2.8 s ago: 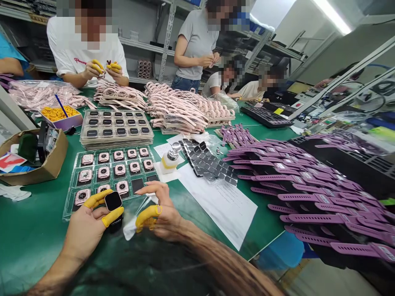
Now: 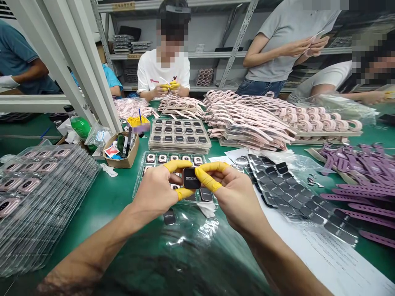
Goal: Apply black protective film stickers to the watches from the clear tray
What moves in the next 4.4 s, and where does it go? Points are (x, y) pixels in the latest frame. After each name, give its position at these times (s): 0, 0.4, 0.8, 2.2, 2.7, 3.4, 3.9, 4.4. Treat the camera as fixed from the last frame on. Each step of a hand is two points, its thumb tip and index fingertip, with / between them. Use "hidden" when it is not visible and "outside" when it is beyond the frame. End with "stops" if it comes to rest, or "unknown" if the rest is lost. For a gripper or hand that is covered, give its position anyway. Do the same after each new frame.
pink smartwatch body: (190, 178) (191, 177) (190, 178) (186, 191) (190, 191) stops
pink smartwatch body: hidden hidden hidden hidden (175, 190) (178, 205) (181, 222) (177, 216)
small white wiping cloth: (207, 209) (207, 209) (207, 209) hidden hidden (204, 209) (193, 225) (197, 215)
black film sticker with logo: (192, 178) (192, 178) (191, 179) (186, 191) (190, 191) stops
left hand: (192, 191)/(193, 167) (193, 191)/(192, 167) (193, 191)/(192, 167) (192, 201)/(188, 183) (168, 193)/(169, 194) (174, 191)/(173, 193) (198, 241)/(187, 218) (186, 236)/(184, 209)
right hand: (194, 171)/(197, 171) (195, 170)/(198, 171) (195, 169)/(198, 168) (192, 190)/(192, 192) (201, 193)/(196, 191) (215, 211)/(215, 214) (201, 228)/(189, 226) (208, 226)/(208, 238)

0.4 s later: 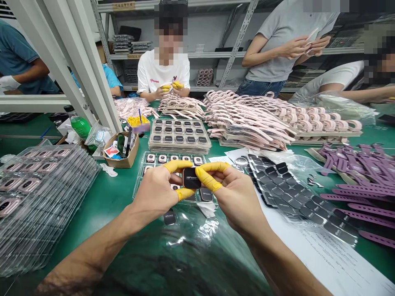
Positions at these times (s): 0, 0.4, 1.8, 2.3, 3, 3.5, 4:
pink smartwatch body: (191, 178) (190, 178) (186, 191) (190, 191) stops
pink smartwatch body: hidden hidden hidden (175, 190) (178, 205) (181, 222) (177, 216)
small white wiping cloth: (207, 209) (207, 209) hidden hidden (204, 209) (192, 225) (197, 215)
black film sticker with logo: (192, 178) (191, 179) (186, 191) (190, 191) stops
left hand: (193, 191)/(192, 167) (193, 191)/(192, 167) (192, 201)/(188, 183) (168, 193)/(169, 194) (174, 191)/(173, 194) (198, 241)/(187, 218) (186, 236)/(184, 209)
right hand: (195, 170)/(198, 171) (195, 169)/(198, 168) (192, 190)/(192, 192) (201, 193)/(196, 191) (215, 211)/(215, 214) (201, 228)/(189, 226) (208, 226)/(208, 238)

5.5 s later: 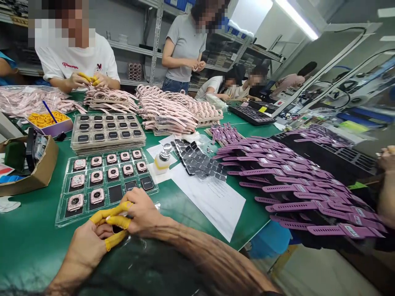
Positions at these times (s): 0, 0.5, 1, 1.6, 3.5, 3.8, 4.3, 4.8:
pink smartwatch body: hidden (116, 226) (117, 220) (119, 219) (120, 220) (89, 209) (133, 239) (128, 256)
small white wiping cloth: (109, 219) hidden hidden hidden (165, 198) stops
clear sheet of black film stickers: (199, 160) (199, 160) (199, 160) (199, 160) hidden (152, 249) outside outside
right hand: (115, 222)/(119, 218) (119, 217)/(117, 218) (118, 212)/(120, 211) (134, 197)/(136, 199) unknown

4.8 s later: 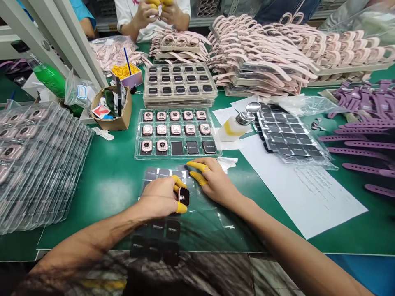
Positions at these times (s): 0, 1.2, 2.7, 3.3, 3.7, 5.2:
pink smartwatch body: (184, 196) (169, 162) (178, 171) (178, 171) (178, 171) (145, 155)
left hand: (181, 209)/(183, 192) (183, 172)/(171, 157) (181, 181)/(180, 164) (182, 180)/(180, 164) (181, 180)/(179, 164) (162, 165)/(159, 153)
right hand: (193, 172)/(185, 164) (189, 171)/(183, 172) (178, 166)/(182, 164) (179, 164)/(182, 164) (179, 163)/(182, 164) (190, 170)/(188, 169)

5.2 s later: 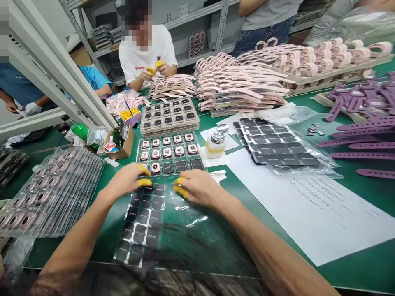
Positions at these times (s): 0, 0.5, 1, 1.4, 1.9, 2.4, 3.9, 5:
pink smartwatch body: (143, 177) (126, 205) (168, 168) stops
pink smartwatch body: (155, 168) (155, 168) (154, 170) (153, 169) (169, 189) stops
clear sheet of black film stickers: (142, 224) (142, 224) (199, 222) (175, 219) (171, 229) stops
left hand: (154, 184)/(152, 174) (131, 213)/(130, 202) (153, 173)/(152, 168) (154, 170)/(154, 169) (171, 191)/(170, 182) (172, 198)/(170, 180) stops
right hand: (175, 188)/(176, 187) (162, 199)/(161, 190) (203, 201)/(204, 196) (184, 207)/(186, 205) (173, 189)/(167, 184) (206, 183)/(212, 180) (179, 188)/(176, 181) (183, 187)/(180, 189)

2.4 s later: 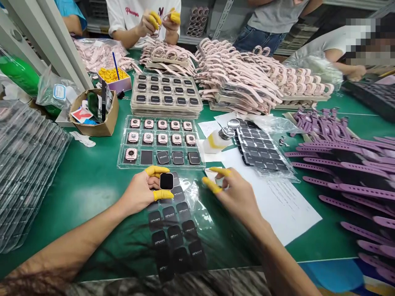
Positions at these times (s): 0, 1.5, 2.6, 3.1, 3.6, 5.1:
black film sticker with logo: hidden hidden hidden (190, 199) (168, 184) (167, 182)
right hand: (206, 179)/(210, 176) (175, 183)/(173, 174) (180, 181)/(176, 184) (189, 198)/(194, 199) (168, 181)/(175, 179) (169, 197)/(164, 182)

